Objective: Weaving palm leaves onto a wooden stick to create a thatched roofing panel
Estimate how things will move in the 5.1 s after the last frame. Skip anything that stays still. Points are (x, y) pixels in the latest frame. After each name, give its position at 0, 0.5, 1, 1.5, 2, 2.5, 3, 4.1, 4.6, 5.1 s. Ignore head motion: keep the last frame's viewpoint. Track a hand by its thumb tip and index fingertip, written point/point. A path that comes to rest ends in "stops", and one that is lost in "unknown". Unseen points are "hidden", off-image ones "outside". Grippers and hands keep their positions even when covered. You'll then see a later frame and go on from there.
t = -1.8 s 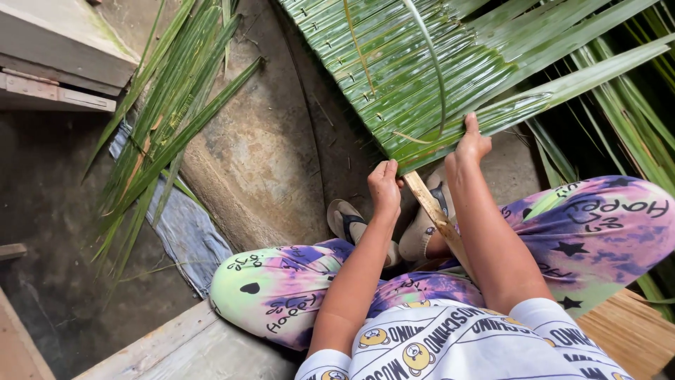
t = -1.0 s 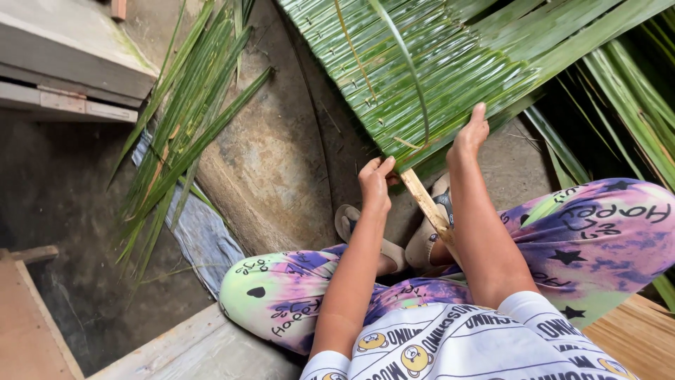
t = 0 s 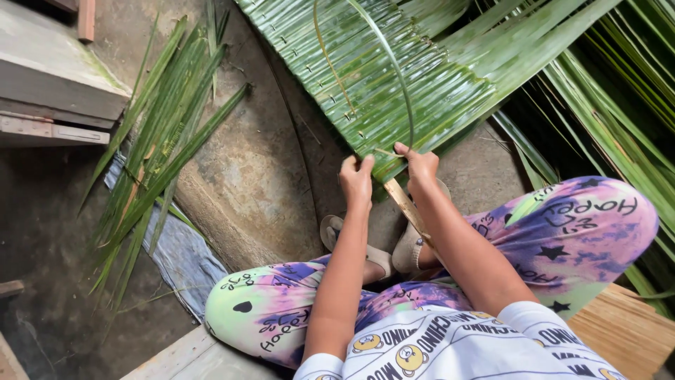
thin stitching strip: (390, 53) (338, 60) (390, 155) (395, 171) (377, 163) (446, 70) stops
long green palm leaf: hidden hidden hidden hidden hidden hidden hidden outside outside (563, 169)
thatch panel on wooden stick: (374, 74) (383, 73) (389, 78) (379, 89) (350, 99) (362, 65) (380, 34) stops
left hand: (373, 156)/(359, 154) (357, 107)/(353, 108) (381, 141)/(371, 145) (391, 155)/(380, 162) (378, 167)/(362, 163) (363, 183)/(355, 177) (361, 195)/(356, 189) (368, 208)/(365, 196) (347, 210)/(340, 204) (437, 227)/(426, 200)
right hand: (397, 145)/(410, 152) (401, 150)/(412, 152) (401, 150)/(411, 150) (399, 149)/(410, 149) (401, 145)/(412, 143) (394, 126)/(396, 138) (582, 108)/(586, 112) outside outside (472, 213)/(479, 194)

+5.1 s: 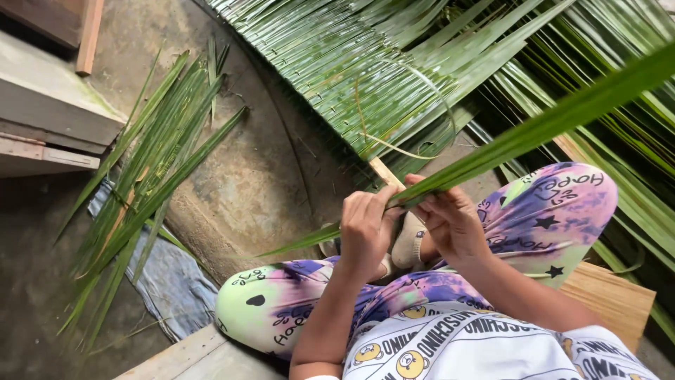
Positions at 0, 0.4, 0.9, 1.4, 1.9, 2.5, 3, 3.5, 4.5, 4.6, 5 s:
long green palm leaf: (496, 153) (402, 185) (380, 168) (376, 169) (372, 170) (373, 168) (370, 170) (382, 167) (429, 121) (432, 121) (451, 140)
left hand: (405, 209)/(393, 185) (370, 209)/(365, 201) (367, 174)/(364, 168) (364, 174)/(361, 170) (362, 177)/(359, 171) (360, 177)/(357, 171) (360, 179)/(351, 180) (371, 166)/(366, 168) (372, 161)/(364, 167) (372, 161)/(367, 165) (363, 170)/(365, 171)
right hand: (433, 198)/(436, 181) (445, 156)/(450, 156) (387, 159)/(397, 164) (379, 160)/(388, 166) (381, 160)/(387, 168) (378, 158)/(385, 166) (375, 159)/(383, 166) (378, 162)/(384, 167) (406, 130)/(413, 140) (409, 131)/(417, 140) (417, 143)/(421, 154)

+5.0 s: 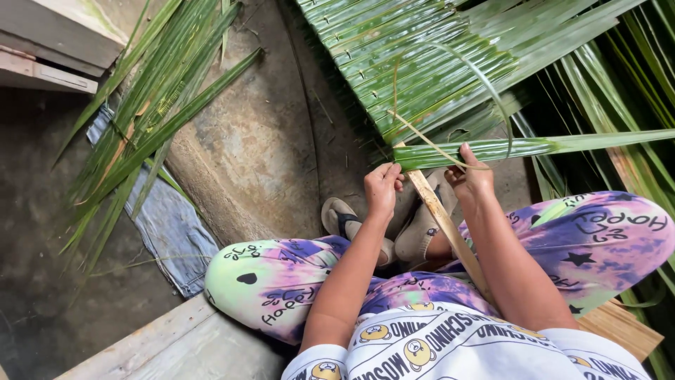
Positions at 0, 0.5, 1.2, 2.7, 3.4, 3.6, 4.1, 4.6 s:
thin stitching strip: (480, 76) (480, 76) (480, 76) (480, 76) (421, 136) (405, 121) (433, 152) (424, 152)
long green palm leaf: (506, 148) (503, 138) (501, 156) (475, 114) (473, 116) (473, 116) hidden hidden
left hand: (398, 166)/(399, 166) (395, 164)/(399, 166) (394, 163)/(399, 168) (396, 143)/(389, 151) (391, 130)/(384, 126) (382, 148)/(383, 135) (381, 167)/(383, 162) (396, 164)/(399, 160)
right hand: (465, 142)/(465, 155) (465, 137)/(466, 149) (465, 148)/(464, 159) (418, 133)/(426, 149) (418, 135)/(424, 148) stops

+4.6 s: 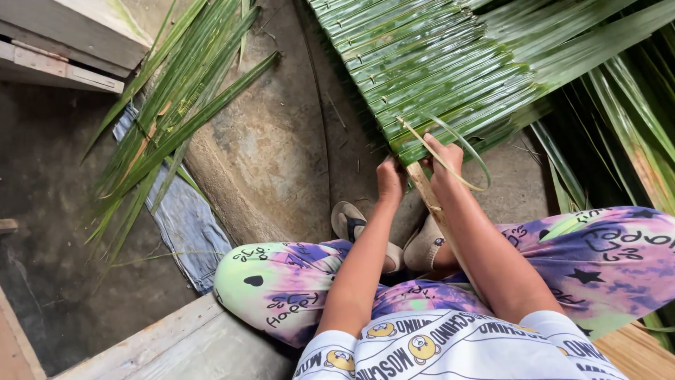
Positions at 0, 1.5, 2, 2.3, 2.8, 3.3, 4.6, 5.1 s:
thin stitching strip: (432, 151) (438, 140) (452, 123) (373, 82) (404, 91) (413, 65) (440, 160) (498, 30)
thatch panel on wooden stick: (427, 63) (431, 54) (432, 44) (422, 41) (422, 35) (417, 47) (427, 47) (411, 20)
left hand: (405, 163)/(408, 160) (417, 135)/(415, 136) (251, 55)/(245, 57) outside (401, 78)/(394, 79) (400, 135)/(409, 128) (473, 187)/(479, 196) (340, 193)/(332, 167)
right hand: (426, 133)/(433, 144) (425, 132)/(432, 140) (429, 136)/(431, 145) (427, 138)/(428, 145) (425, 138)/(428, 146) (423, 136)/(429, 144) (428, 137)/(434, 147) (600, 93)/(600, 91)

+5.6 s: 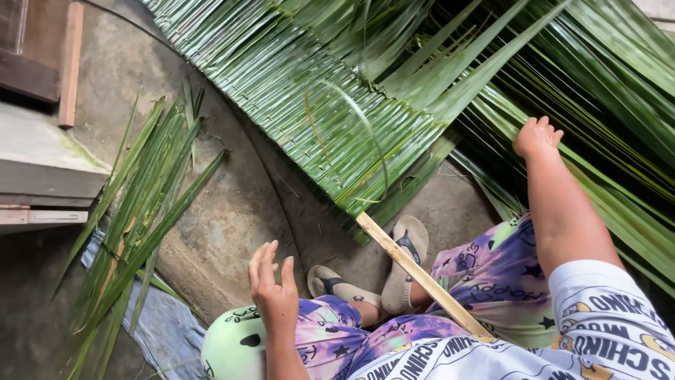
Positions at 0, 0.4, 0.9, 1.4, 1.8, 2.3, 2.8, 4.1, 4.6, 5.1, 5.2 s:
long green palm leaf: hidden hidden (517, 118) (591, 115) (603, 124) (572, 137) (556, 146) (626, 96) (551, 141) (433, 212) (403, 196)
left hand: (290, 260)/(277, 242) (294, 258)/(280, 241) (296, 260)/(281, 244) (308, 267)/(292, 247) (314, 268)/(297, 245) (316, 270)/(299, 245) (318, 276)/(301, 251) (318, 275)/(302, 250) (319, 267)/(301, 243) (360, 286)/(320, 236) (355, 243)/(327, 210)
right hand: (524, 139)/(534, 126) (519, 141)/(524, 135) (532, 147)/(539, 146) (630, 164)/(653, 133) (625, 181)/(640, 134) (600, 179)/(597, 147) (573, 193)/(588, 155) (636, 137)/(641, 127) unknown

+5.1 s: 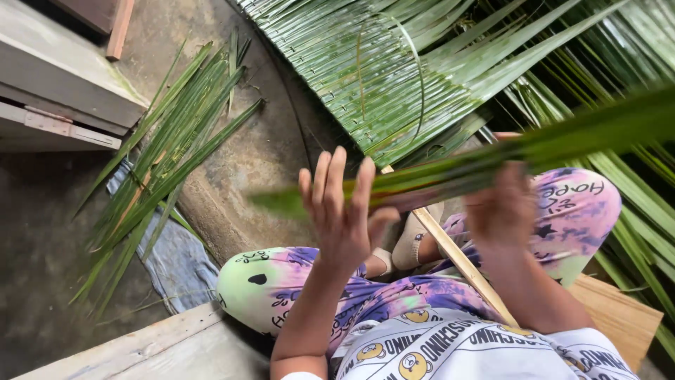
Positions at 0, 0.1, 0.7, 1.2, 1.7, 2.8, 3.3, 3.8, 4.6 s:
long green palm leaf: (475, 169) (446, 153) (383, 162) (371, 172) (380, 165) (383, 162) (392, 163) (399, 145) (441, 122)
left hand: (401, 217)/(371, 164) (395, 187)/(371, 154) (348, 182)/(344, 177) (350, 173)/(346, 169) (367, 169)/(364, 166) (378, 172)/(356, 179) (381, 165)/(375, 169) (385, 152)/(375, 154) (389, 152)/(377, 155)
right hand: (513, 165)/(510, 140) (453, 153)/(446, 142) (399, 179)/(398, 171) (397, 154)/(404, 160) (394, 153)/(398, 157) (387, 154)/(390, 162) (393, 155)/(397, 164) (404, 146)/(390, 169) (436, 104)/(444, 126)

